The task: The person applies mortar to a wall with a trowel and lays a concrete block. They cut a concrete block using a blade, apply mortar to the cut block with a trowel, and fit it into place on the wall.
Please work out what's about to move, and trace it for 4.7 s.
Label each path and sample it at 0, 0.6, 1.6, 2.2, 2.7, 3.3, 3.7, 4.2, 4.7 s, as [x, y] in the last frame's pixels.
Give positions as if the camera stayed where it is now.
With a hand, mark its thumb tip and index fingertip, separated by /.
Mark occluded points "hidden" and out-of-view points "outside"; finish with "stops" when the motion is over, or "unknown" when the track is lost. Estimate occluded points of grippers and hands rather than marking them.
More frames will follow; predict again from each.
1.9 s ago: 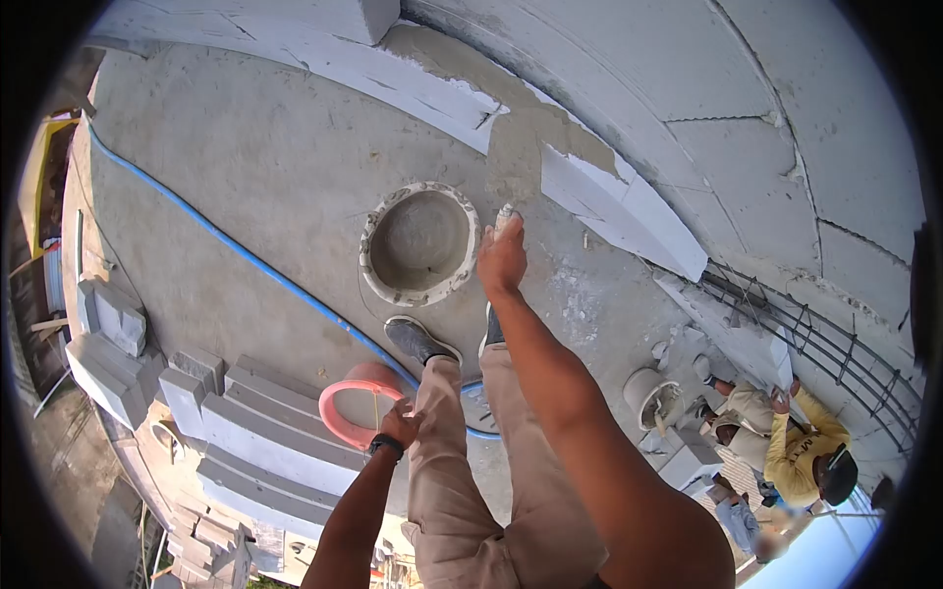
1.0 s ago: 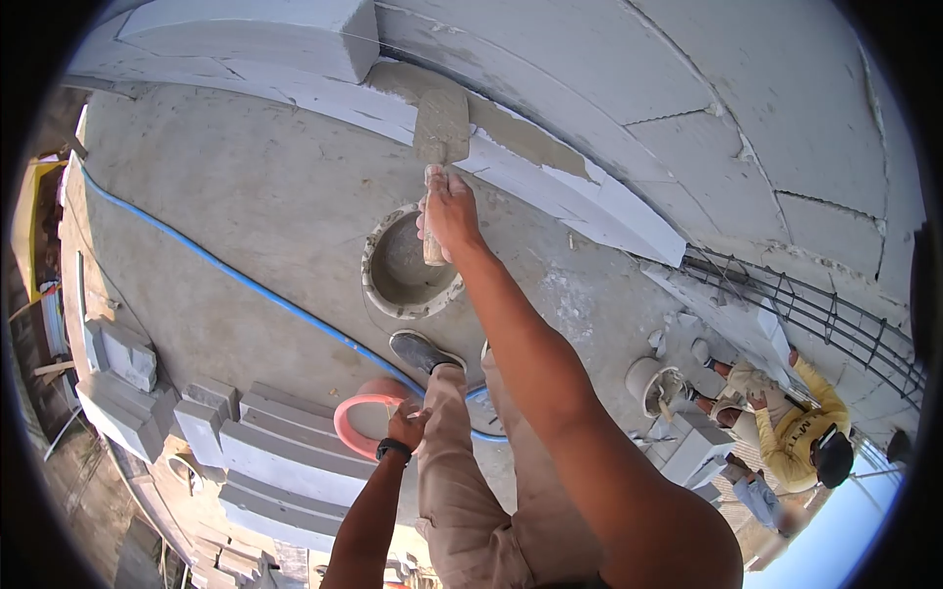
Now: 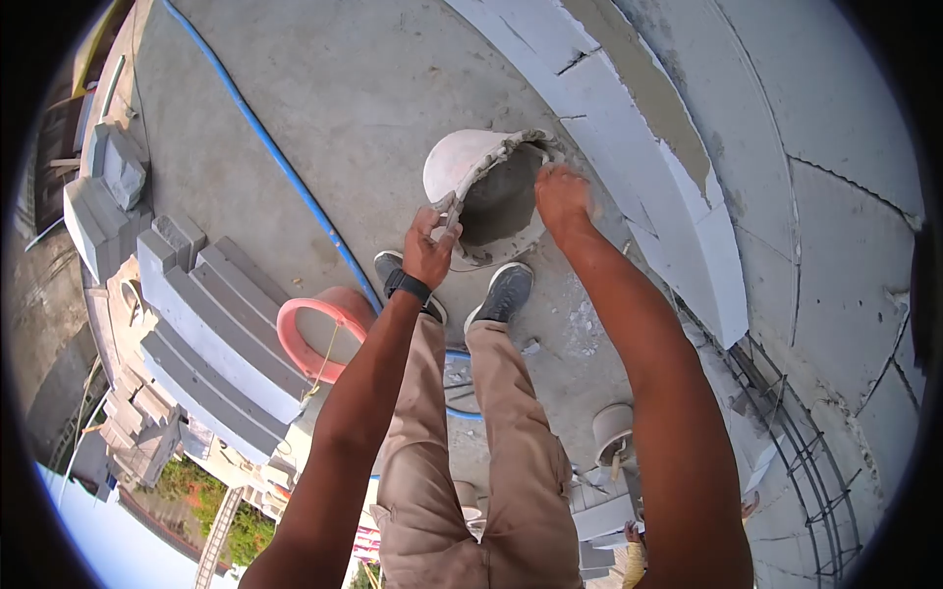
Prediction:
steel trowel with wooden handle: [542, 159] [486, 211] [699, 240] [667, 166] [686, 287] [580, 97] [697, 297] [541, 224] [486, 180]
white mortar bucket: [486, 191] [474, 184] [447, 166] [447, 166] [447, 166] [447, 166] [447, 166] [447, 166] [464, 175]
left hand: [460, 227]/[457, 195] [401, 196]/[397, 189] [453, 345]/[422, 302] [427, 351]/[408, 317] [396, 345]/[388, 313] [353, 336]/[343, 311] [394, 351]/[386, 325] [430, 301]/[408, 271] [409, 177]/[407, 153]
right hand: [545, 203]/[551, 195] [513, 269]/[523, 243] [701, 284]/[718, 272] [656, 228]/[674, 235] [678, 308]/[668, 316] [551, 112]/[549, 128] [686, 317]/[679, 324] [537, 297]/[547, 292] [475, 201]/[491, 198]

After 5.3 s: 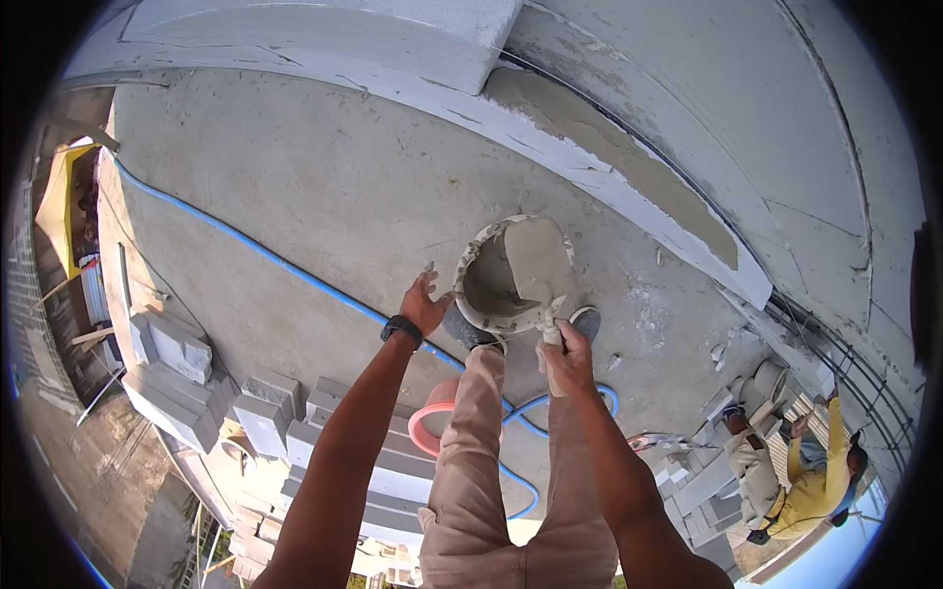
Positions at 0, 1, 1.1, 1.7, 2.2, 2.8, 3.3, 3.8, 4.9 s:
steel trowel with wooden handle: [542, 277] [449, 147] [438, 187] [430, 154] [518, 295] stops
long pale grey concrete block: [386, 474] [386, 474] [386, 474] [386, 474] [386, 474] [386, 474] [386, 474] [344, 505] [344, 545]
left hand: [453, 297]/[428, 263] [417, 396]/[413, 376] [418, 403]/[417, 384] [430, 408]/[414, 389] [494, 408]/[479, 390] [451, 461]/[447, 453] [466, 475]/[466, 473] [441, 479]/[461, 468] [439, 513]/[465, 499]
right hand: [540, 345]/[540, 327] [360, 185]/[411, 169] [368, 244]/[413, 225] [493, 191]/[426, 199] [518, 349]/[533, 327] [546, 361]/[550, 346] [429, 381]/[433, 371] [292, 441]/[281, 419] [365, 487]/[366, 499]

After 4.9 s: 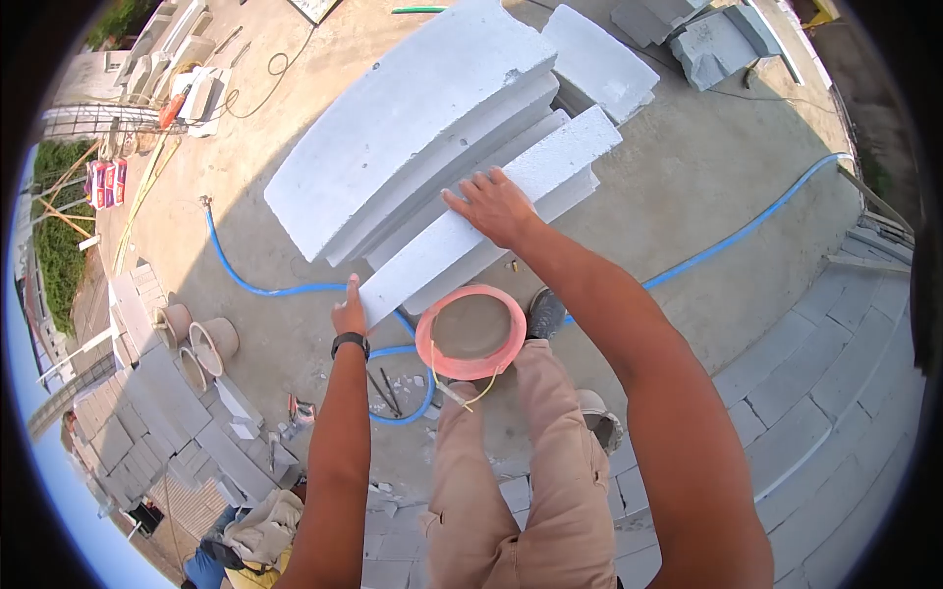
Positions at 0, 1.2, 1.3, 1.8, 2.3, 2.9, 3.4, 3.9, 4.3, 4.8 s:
long pale grey concrete block: [486, 221] outside outside [639, 579] [640, 561] [639, 555] [643, 557] [637, 551] [640, 548] [646, 557]
left hand: [354, 277]/[352, 301] outside/[614, 578] outside/[619, 573] [611, 585]/[610, 551] [612, 556]/[609, 525] [620, 544]/[611, 516] [626, 536]/[614, 517] [626, 526]/[614, 508] unknown
right hand: [482, 219]/[450, 194] outside outside outside [599, 568]/[614, 576] [599, 555]/[612, 564] [602, 555]/[615, 564] [652, 550]/[658, 547] stops

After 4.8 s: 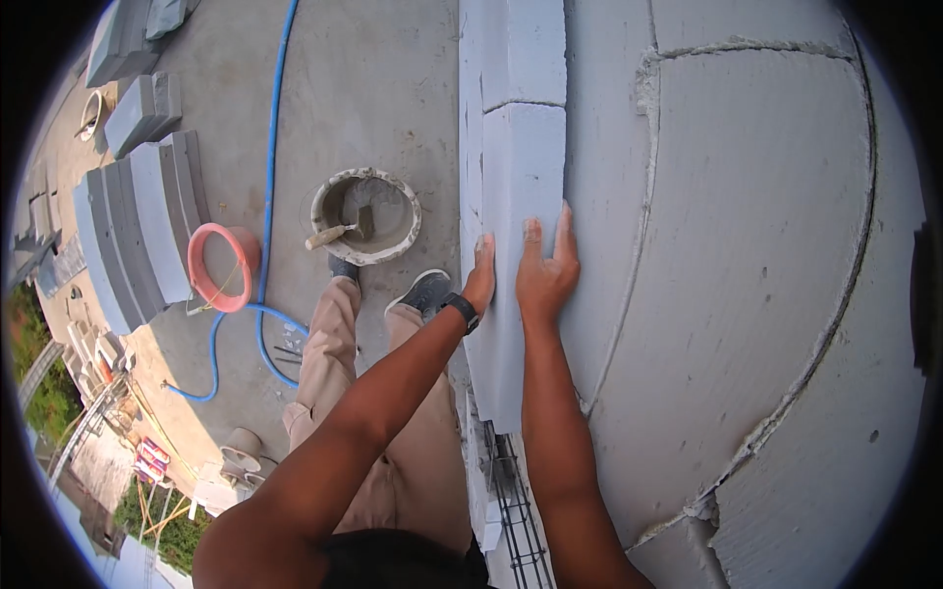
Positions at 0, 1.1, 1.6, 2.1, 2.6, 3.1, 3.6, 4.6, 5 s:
left hand: [483, 237]/[489, 245] [483, 232]/[500, 234] [480, 232]/[500, 234] [480, 233]/[497, 233] [481, 234]/[505, 230] [481, 208]/[498, 207] [481, 209]/[502, 206] [486, 209]/[480, 212] [493, 208]/[479, 214]
right hand: [535, 223]/[566, 209] [532, 221]/[567, 207] [529, 218]/[549, 220] [532, 219]/[546, 218] [536, 218]/[547, 221] [533, 198]/[537, 215] [536, 200]/[542, 232] [549, 203]/[544, 219] [554, 204]/[549, 216]

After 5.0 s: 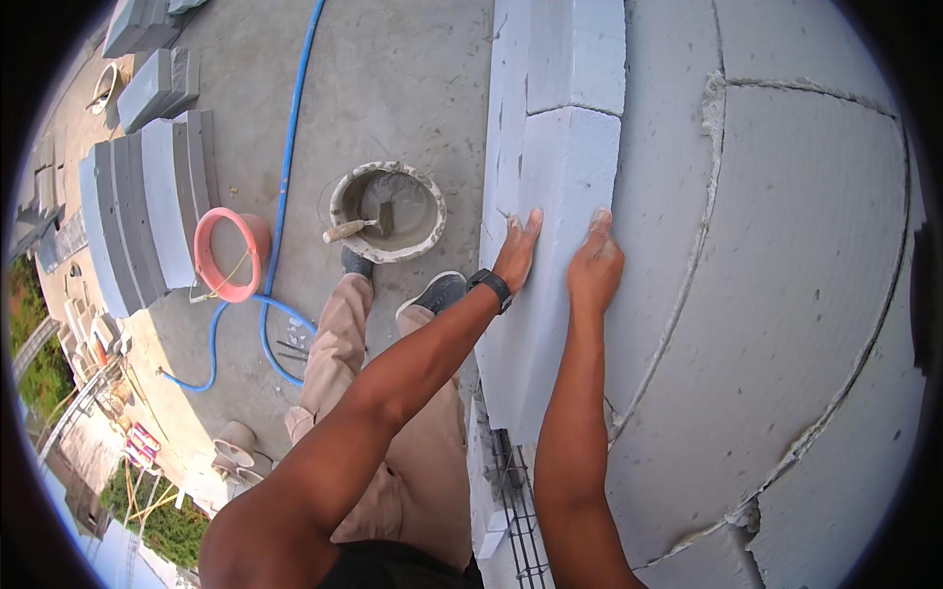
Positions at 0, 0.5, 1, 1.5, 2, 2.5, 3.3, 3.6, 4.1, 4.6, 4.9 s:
long pale grey concrete block: [554, 247] [546, 245] [545, 277] [541, 287] [546, 288] [546, 271] [545, 271] [545, 268] [545, 274] [545, 292] [544, 303]
left hand: [535, 212]/[513, 218] [522, 187]/[517, 186] [590, 123]/[562, 104] [591, 116]/[566, 103] [589, 122]/[571, 113] [587, 115]/[550, 85] [598, 131]/[534, 93] [591, 124]/[546, 90] [597, 244]/[539, 188] [592, 237]/[560, 204] [590, 236]/[560, 204]
right hand: [603, 213]/[591, 225] [600, 213]/[588, 234] [550, 403]/[568, 385] [534, 430]/[542, 418] [536, 429]/[539, 421] [534, 426]/[522, 425] [534, 424]/[524, 424] [534, 425]/[524, 426] [535, 425]/[524, 430] [535, 425]/[522, 424] [534, 425]/[523, 422]

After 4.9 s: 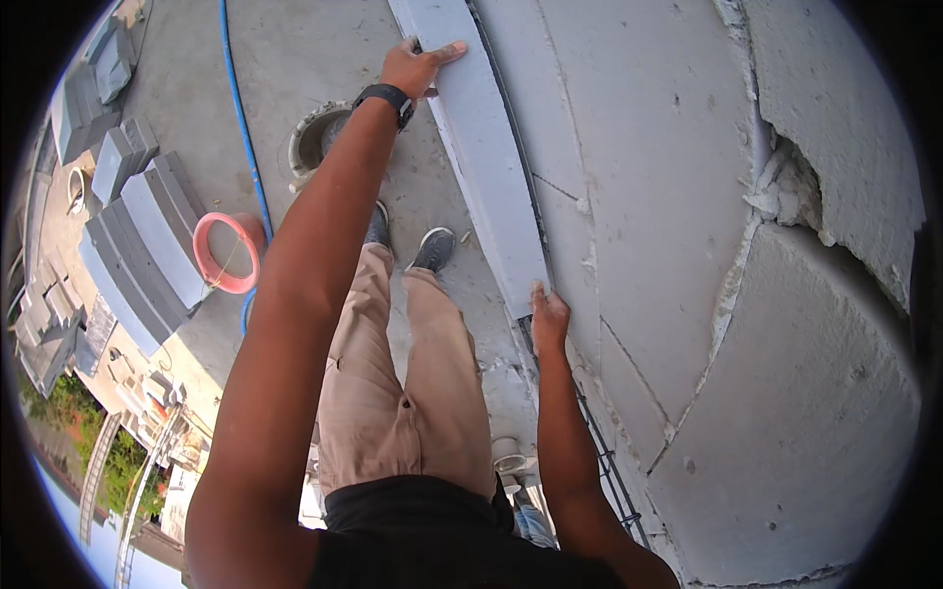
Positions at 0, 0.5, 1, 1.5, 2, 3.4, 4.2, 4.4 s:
long pale grey concrete block: [488, 147] [486, 143] [479, 120] [472, 125] [474, 123] [487, 125] stops
left hand: [465, 47]/[440, 45] [465, 45]/[439, 41] [464, 45]/[441, 44] [462, 46]/[437, 41] [462, 47]/[435, 44] [300, 300]/[310, 290] [262, 351]/[274, 351] [256, 338]/[268, 338]
right hand: [536, 283]/[527, 287] [532, 286]/[527, 288] [537, 284]/[528, 302] [536, 284]/[529, 301] [536, 283]/[530, 301] [547, 266]/[559, 271] [286, 287]/[300, 263] [303, 268]/[320, 247]

